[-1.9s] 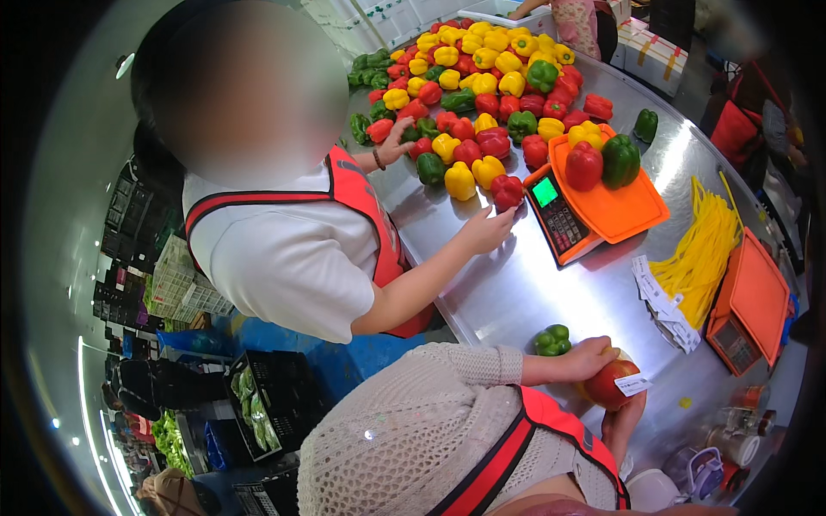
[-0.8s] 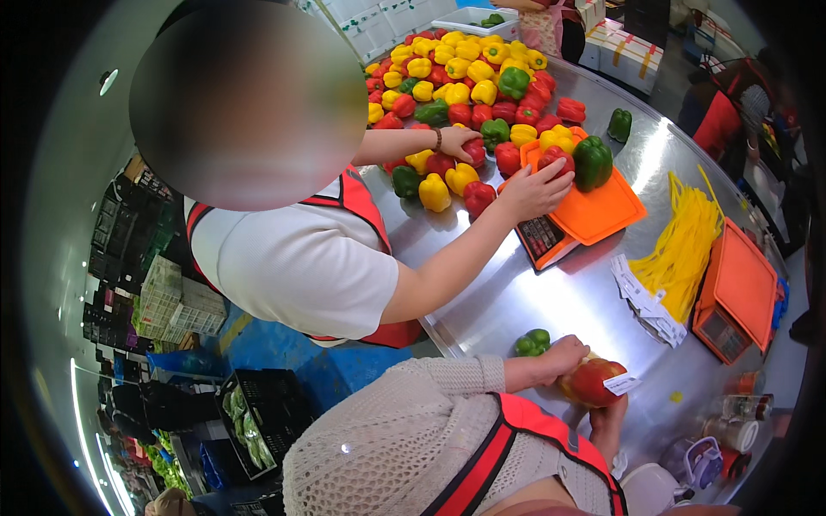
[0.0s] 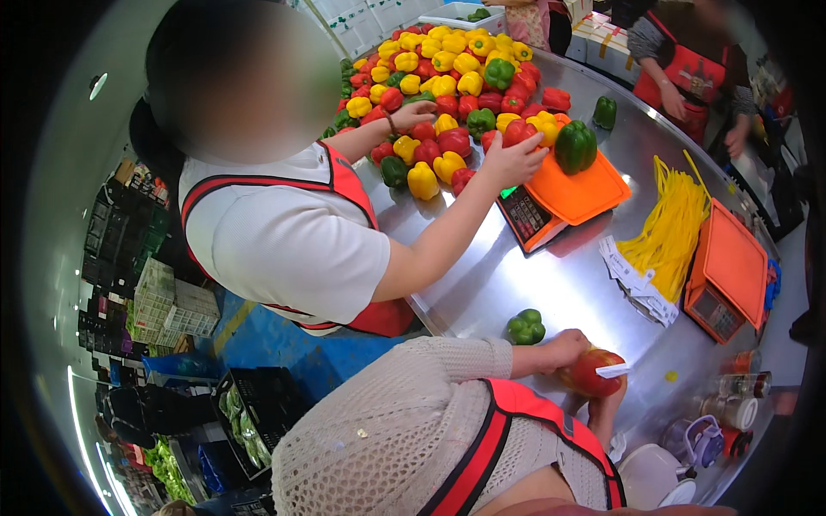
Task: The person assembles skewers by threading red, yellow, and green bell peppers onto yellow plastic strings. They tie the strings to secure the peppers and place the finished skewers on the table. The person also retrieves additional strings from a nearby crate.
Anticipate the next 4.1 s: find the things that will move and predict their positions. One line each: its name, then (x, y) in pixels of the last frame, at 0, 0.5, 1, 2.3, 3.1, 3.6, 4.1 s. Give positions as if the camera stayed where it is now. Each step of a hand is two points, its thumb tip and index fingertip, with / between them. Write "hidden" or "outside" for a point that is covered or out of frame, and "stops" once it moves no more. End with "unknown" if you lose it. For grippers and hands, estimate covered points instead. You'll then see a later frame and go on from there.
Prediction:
yellow mesh sleeve of bell peppers: (592, 372) (597, 382) (605, 387) (558, 324) (566, 331) (628, 341) (665, 339)
green bell pepper: (525, 328) (525, 328) (525, 328) hidden hidden (631, 291) (684, 340)
left hand: (587, 345)/(588, 348) (588, 355)/(581, 370) (590, 353)/(579, 358) (533, 303)/(526, 312) (537, 313)/(529, 315) (629, 271)/(618, 270) (678, 340)/(681, 329)
right hand: (611, 364)/(608, 356) (611, 375)/(611, 368) (618, 379)/(613, 367) (561, 312)/(562, 306) (567, 321)/(567, 313) (658, 291)/(655, 290) (720, 313)/(721, 303)

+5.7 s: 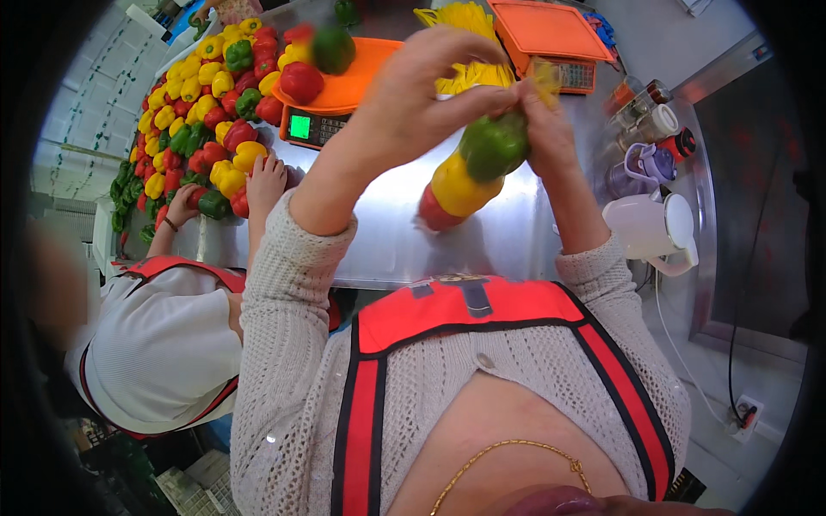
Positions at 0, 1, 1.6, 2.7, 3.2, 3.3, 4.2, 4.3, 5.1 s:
yellow mesh sleeve of bell peppers: (467, 181) (446, 210) (447, 212) (449, 215) (444, 200) (445, 205) (455, 198) (454, 194) (450, 187)
green bell pepper: (494, 144) (485, 192) (485, 195) (488, 196) (486, 185) (489, 191) (497, 172) (497, 168) (496, 160)
left hand: (492, 106)/(490, 68) (434, 242)/(425, 189) (444, 240)/(442, 191) (443, 247)/(428, 192) (415, 241)/(395, 183) (405, 232)/(379, 180) (446, 232)/(420, 180) (446, 232)/(422, 179) (454, 190)/(452, 167)
right hand: (522, 87)/(508, 99) (531, 152)/(519, 169) (529, 153)/(519, 175) (531, 155)/(522, 171) (528, 140)/(520, 158) (529, 142)/(520, 160) (553, 114)/(545, 138) (558, 105)/(549, 132) (582, 80)/(566, 120)

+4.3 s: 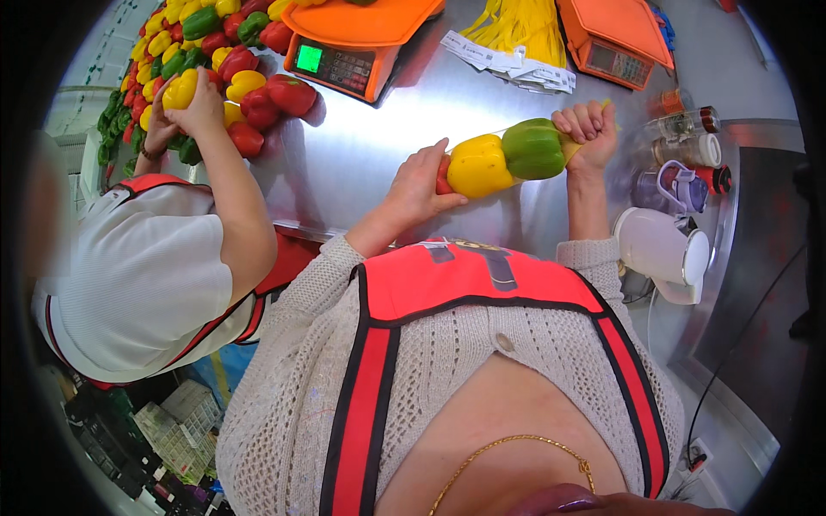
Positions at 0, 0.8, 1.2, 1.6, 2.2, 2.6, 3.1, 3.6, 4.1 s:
yellow mesh sleeve of bell peppers: (479, 165) (484, 165) (493, 193) (492, 184) (496, 182) (472, 170) (450, 164) (462, 159) (488, 135)
green bell pepper: (533, 148) (545, 150) (555, 166) (551, 153) (552, 150) (523, 153) (509, 158) (514, 140) (474, 126)
left hand: (461, 202)/(445, 139) (487, 170)/(485, 137) (480, 216)/(494, 164) (479, 202)/(484, 161) (478, 204)/(490, 155) (448, 191)/(453, 146) (496, 188)/(494, 138) (431, 185)/(408, 134) (504, 150)/(503, 62)
right hand: (616, 102)/(600, 127) (668, 102)/(636, 136) (659, 109)/(641, 141) (641, 102)/(628, 130) (640, 97)/(630, 122) (592, 120)/(579, 134) (563, 126)/(549, 141) (592, 92)/(575, 115) (490, 116)/(492, 125)

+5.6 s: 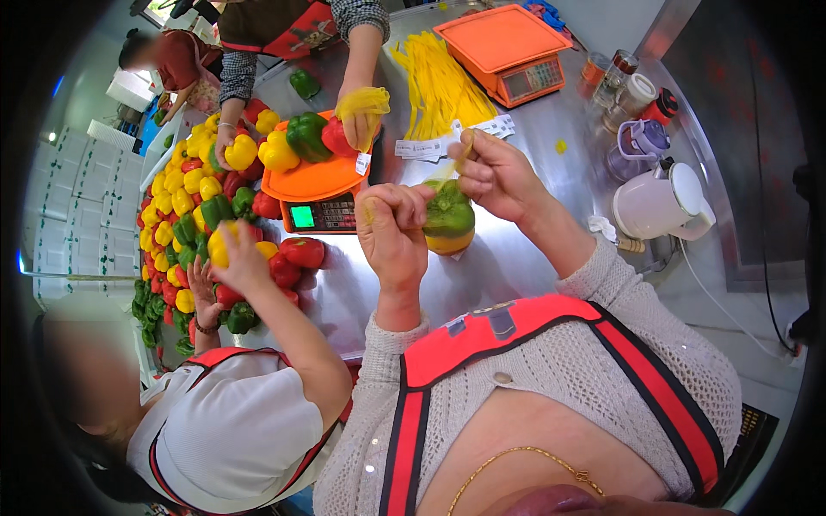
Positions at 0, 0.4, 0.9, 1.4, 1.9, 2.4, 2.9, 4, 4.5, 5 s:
yellow mesh sleeve of bell peppers: (447, 224) (441, 220) (443, 216) (443, 220) (444, 233) (435, 236) (429, 237) (446, 218) stops
green bell pepper: (447, 209) (444, 205) (442, 200) (444, 210) (447, 224) (443, 219) (439, 217) (452, 202) (455, 200) (448, 188)
left hand: (376, 201)/(399, 191) (430, 173)/(396, 128) (416, 183)/(410, 165) (441, 196)/(443, 178) (459, 190)/(455, 188) (451, 184)/(453, 184) (443, 171)/(439, 171) (439, 168)/(430, 169) (433, 190)/(423, 199) (434, 182)/(443, 175)
right hand: (473, 129)/(471, 141) (418, 189)/(411, 170) (427, 162)/(418, 151) (433, 139)/(437, 152) (442, 191)/(439, 176) (452, 177)/(435, 162) (457, 181)/(451, 176) (458, 161)/(452, 162) (457, 143)/(469, 149) (458, 149)/(467, 160)

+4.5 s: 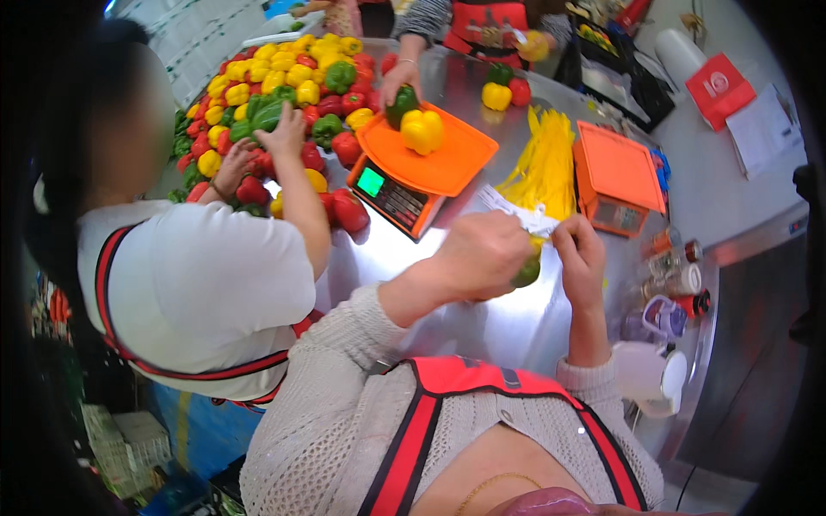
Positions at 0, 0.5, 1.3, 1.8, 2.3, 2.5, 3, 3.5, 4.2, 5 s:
yellow mesh sleeve of bell peppers: (514, 273) (526, 272) (527, 258) (509, 270) (537, 275) (568, 265) (602, 270) (612, 274) (541, 253) (632, 144)
green bell pepper: (523, 268) (536, 257) (533, 248) (519, 261) (535, 268) (558, 258) (578, 262) (585, 264) (533, 233) (651, 143)
left hand: (516, 250)/(505, 252) (521, 245)/(528, 244) (521, 242)/(519, 235) (516, 254)/(517, 247) (512, 244)/(521, 238) (512, 244)/(522, 238) (507, 248)/(515, 242) (503, 242)/(508, 237) (476, 215)/(497, 222) (494, 314)/(493, 311)
right hand: (553, 228)/(556, 239) (543, 231)/(542, 243) (537, 245)/(543, 242) (531, 251)/(532, 244) (523, 255)/(520, 245) (528, 242)/(524, 239) (529, 249)/(534, 244) (526, 245)/(533, 239) (480, 299)/(494, 255) (609, 154)/(612, 153)

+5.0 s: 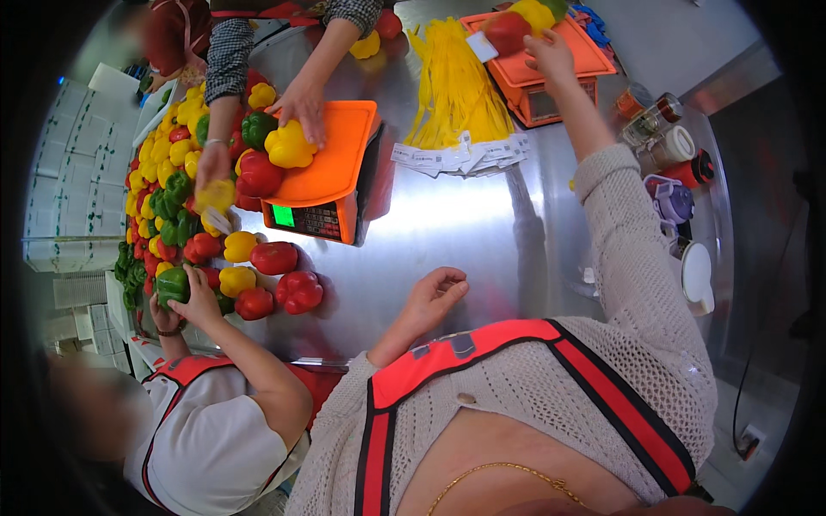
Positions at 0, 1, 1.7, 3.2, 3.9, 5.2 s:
yellow mesh sleeve of bell peppers: (527, 19) (539, 42) (539, 42) (539, 42) (539, 42) hidden
green bell pepper: (554, 6) (568, 27) (568, 27) hidden hidden hidden
empty yellow mesh sleeve with label: hidden (426, 246) (468, 317) (491, 296) (449, 254) (437, 238)
left hand: (464, 286)/(463, 280) (419, 247)/(426, 241) (468, 301)/(473, 307) (461, 275)/(469, 267) (424, 232)/(431, 224) (406, 225)/(412, 221)
right hand: (514, 39)/(519, 35) (441, 283)/(437, 276) (468, 300)/(469, 282) (549, 240)/(546, 248) (472, 247)/(463, 238) (446, 226)/(442, 225)

